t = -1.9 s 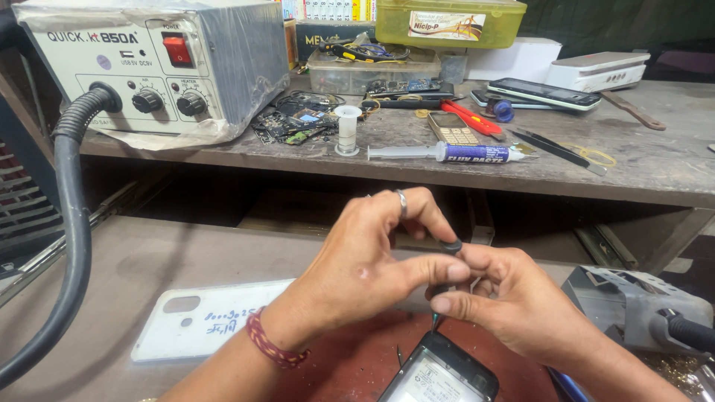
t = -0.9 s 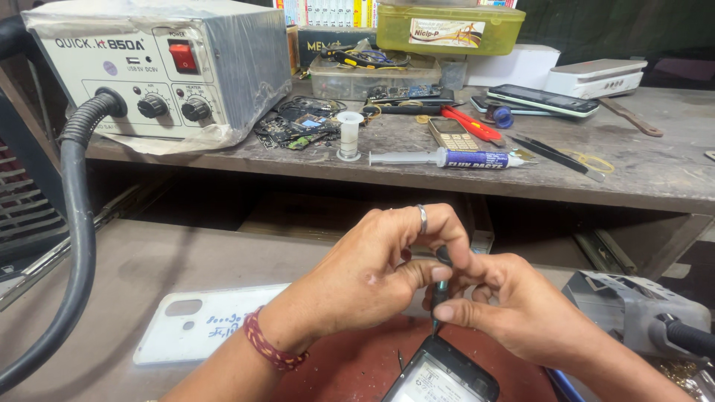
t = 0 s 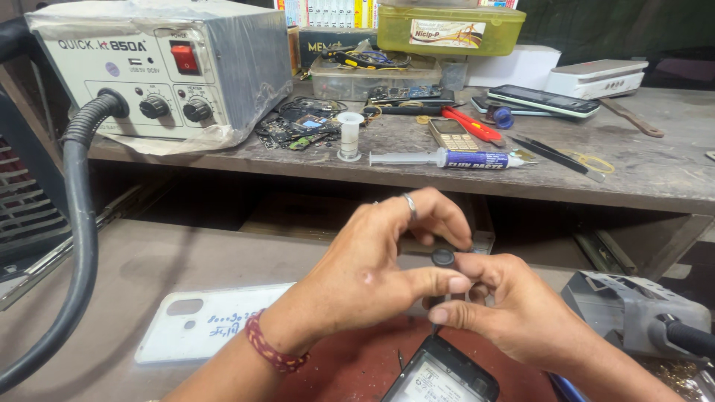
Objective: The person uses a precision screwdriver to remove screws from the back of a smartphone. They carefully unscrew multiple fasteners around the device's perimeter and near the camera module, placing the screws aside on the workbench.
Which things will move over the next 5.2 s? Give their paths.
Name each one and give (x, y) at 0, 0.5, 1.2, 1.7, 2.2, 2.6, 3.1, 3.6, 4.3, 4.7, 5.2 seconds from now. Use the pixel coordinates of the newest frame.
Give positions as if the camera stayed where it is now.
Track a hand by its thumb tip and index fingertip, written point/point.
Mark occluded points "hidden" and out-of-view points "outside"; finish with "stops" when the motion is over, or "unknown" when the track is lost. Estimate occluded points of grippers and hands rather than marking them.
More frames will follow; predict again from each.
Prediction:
teal and black precision screwdriver: (439, 297) (438, 292) (437, 297) (449, 289) (442, 292) (442, 297) (441, 299) (439, 295) (471, 266) (488, 277) (502, 313)
left hand: (464, 282)/(462, 235) (440, 273)/(466, 263) (442, 280)/(471, 257) (462, 290)/(455, 254) (445, 273)/(473, 265) (451, 281)/(471, 247) (461, 287)/(471, 240) (450, 284)/(494, 224) (431, 276)/(447, 217) (461, 363)/(472, 358) outside
right hand: (432, 316)/(437, 306) (444, 309)/(422, 297) (444, 314)/(427, 312) (439, 313)/(431, 292) (445, 305)/(428, 287) (447, 314)/(437, 306) (439, 318)/(424, 287) (434, 317)/(426, 302) (465, 288)/(466, 282) (474, 296)/(471, 284) (491, 334)/(498, 323)

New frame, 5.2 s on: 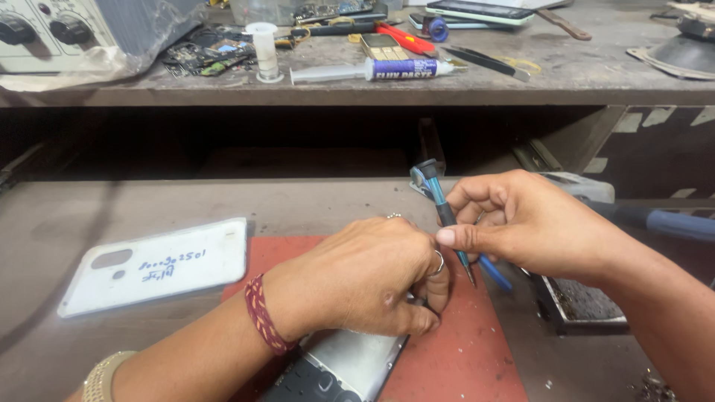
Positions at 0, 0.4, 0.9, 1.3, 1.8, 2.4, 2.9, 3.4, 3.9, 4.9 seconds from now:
teal and black precision screwdriver: (447, 219) (449, 220) (456, 215) (467, 200) (460, 182) (434, 190) (429, 198) (430, 197) (431, 195) (446, 176)
left hand: (416, 322)/(422, 315) (413, 328)/(419, 317) (413, 317)/(419, 317) (416, 273)/(414, 264) (412, 256)/(414, 251) (403, 245)/(404, 242) (396, 258)/(402, 256) (394, 262)/(397, 261) (392, 257)/(398, 264) (397, 258)/(410, 260)
right hand: (437, 239)/(444, 230) (438, 237)/(451, 230) (450, 235)/(449, 223) (462, 221)/(465, 211) (449, 203)/(447, 192) (430, 212)/(433, 204) (422, 222)/(423, 211) (423, 220)/(426, 211) (429, 218)/(433, 212) (434, 189)/(438, 196)

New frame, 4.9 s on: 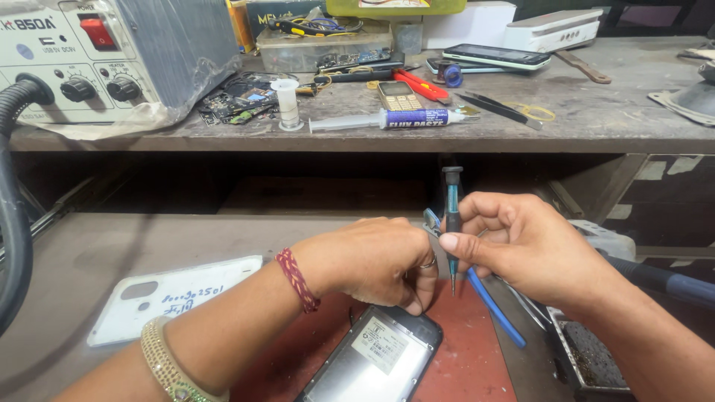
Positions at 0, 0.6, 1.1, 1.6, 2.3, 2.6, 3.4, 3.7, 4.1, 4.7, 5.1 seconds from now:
teal and black precision screwdriver: (452, 227) (454, 227) (451, 228) (447, 230) (420, 257) (420, 261) (416, 262) (421, 266) (421, 267) (420, 268) (411, 269)
left hand: (404, 306)/(416, 308) (404, 314)/(418, 308) (408, 314)/(416, 309) (408, 313)/(417, 307) (381, 316)/(392, 305) (382, 317)/(392, 305) (416, 274)/(422, 236) (422, 261)/(436, 241) (422, 263)/(424, 208) (419, 259)/(433, 231) (424, 246)/(427, 230)
right hand: (440, 239)/(445, 245) (442, 240)/(448, 248) (438, 241)/(446, 248) (434, 244)/(437, 247) (412, 279)/(404, 264) (423, 285)/(409, 269) (409, 289)/(408, 265) (426, 290)/(414, 277) (424, 293)/(430, 280) (421, 288)/(422, 276) (420, 289)/(405, 273)

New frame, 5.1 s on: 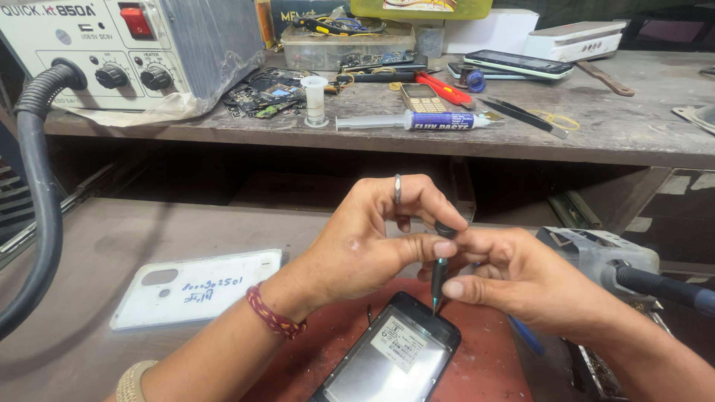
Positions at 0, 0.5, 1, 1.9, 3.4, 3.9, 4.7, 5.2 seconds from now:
teal and black precision screwdriver: (440, 269) (449, 269) (446, 262) (445, 267) (443, 266) (456, 258) (447, 270) (452, 264)
left hand: (458, 246)/(461, 231) (462, 257)/(464, 219) (459, 257)/(469, 210) (450, 252)/(471, 207) (442, 245)/(463, 228) (419, 291)/(421, 269) (410, 307)/(416, 300) (410, 308)/(419, 302)
right hand: (446, 289)/(430, 273) (445, 297)/(425, 236) (440, 290)/(460, 281) (450, 299)/(433, 281) (453, 286)/(442, 279) (461, 276)/(452, 267) (446, 299)/(439, 276) (434, 293)/(436, 278)

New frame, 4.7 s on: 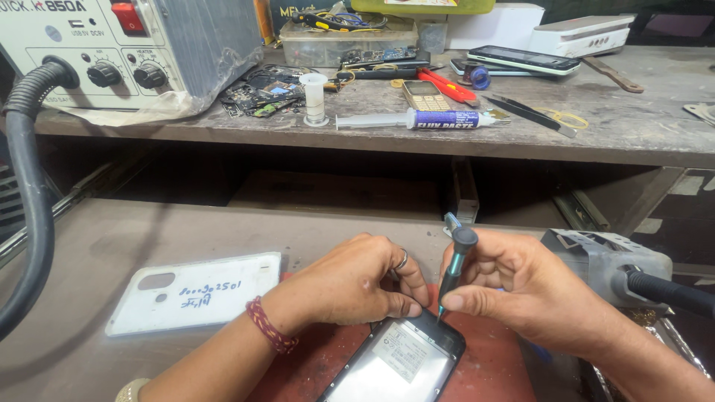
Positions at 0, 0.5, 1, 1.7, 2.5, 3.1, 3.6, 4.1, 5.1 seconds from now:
teal and black precision screwdriver: (451, 276) (456, 269) (451, 266) (443, 270) (444, 278) (440, 275) (441, 272) (439, 275) (458, 259)
left hand: (413, 313)/(419, 306) (413, 315)/(422, 308) (449, 275)/(445, 253) (450, 254)/(451, 237) (455, 264)/(468, 215) (460, 272)/(454, 168) (440, 257)/(477, 177) (453, 270)/(460, 195) (418, 303)/(418, 279)
right hand: (450, 306)/(442, 282) (438, 300)/(439, 283) (436, 304)/(456, 291) (446, 297)/(435, 277) (445, 305)/(443, 290) (436, 308)/(428, 295) (438, 291)/(443, 280) (441, 299)/(434, 291) (453, 277)/(445, 279)

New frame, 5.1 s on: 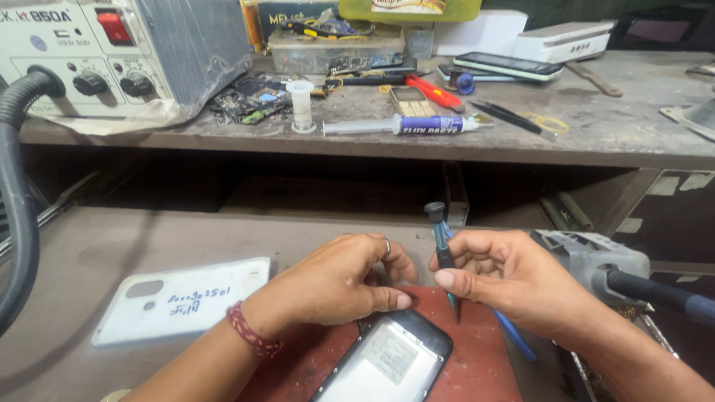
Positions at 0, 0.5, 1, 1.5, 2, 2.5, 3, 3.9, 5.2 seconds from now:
teal and black precision screwdriver: (446, 260) (436, 284) (431, 307) (427, 303) (437, 311) hidden hidden (407, 338) (407, 338)
black smartphone with back cover off: (379, 374) (375, 386) (382, 375) (379, 376) (384, 383) (387, 387) (386, 390) (304, 366) (330, 364)
left hand: (407, 305)/(407, 281) (404, 337)/(398, 316) (402, 306)/(407, 292) (402, 313)/(408, 302) (407, 314)/(415, 302) (410, 317)/(423, 303) (408, 325)/(423, 300) (367, 284)/(370, 281) (398, 315)/(409, 286)
right hand: (442, 279)/(434, 280) (430, 302)/(428, 271) (433, 318)/(425, 289) (433, 321)/(432, 303) (433, 305)/(435, 290) (439, 329)/(426, 309) (440, 333)/(433, 309) (410, 346)/(414, 339) (442, 330)/(437, 322)

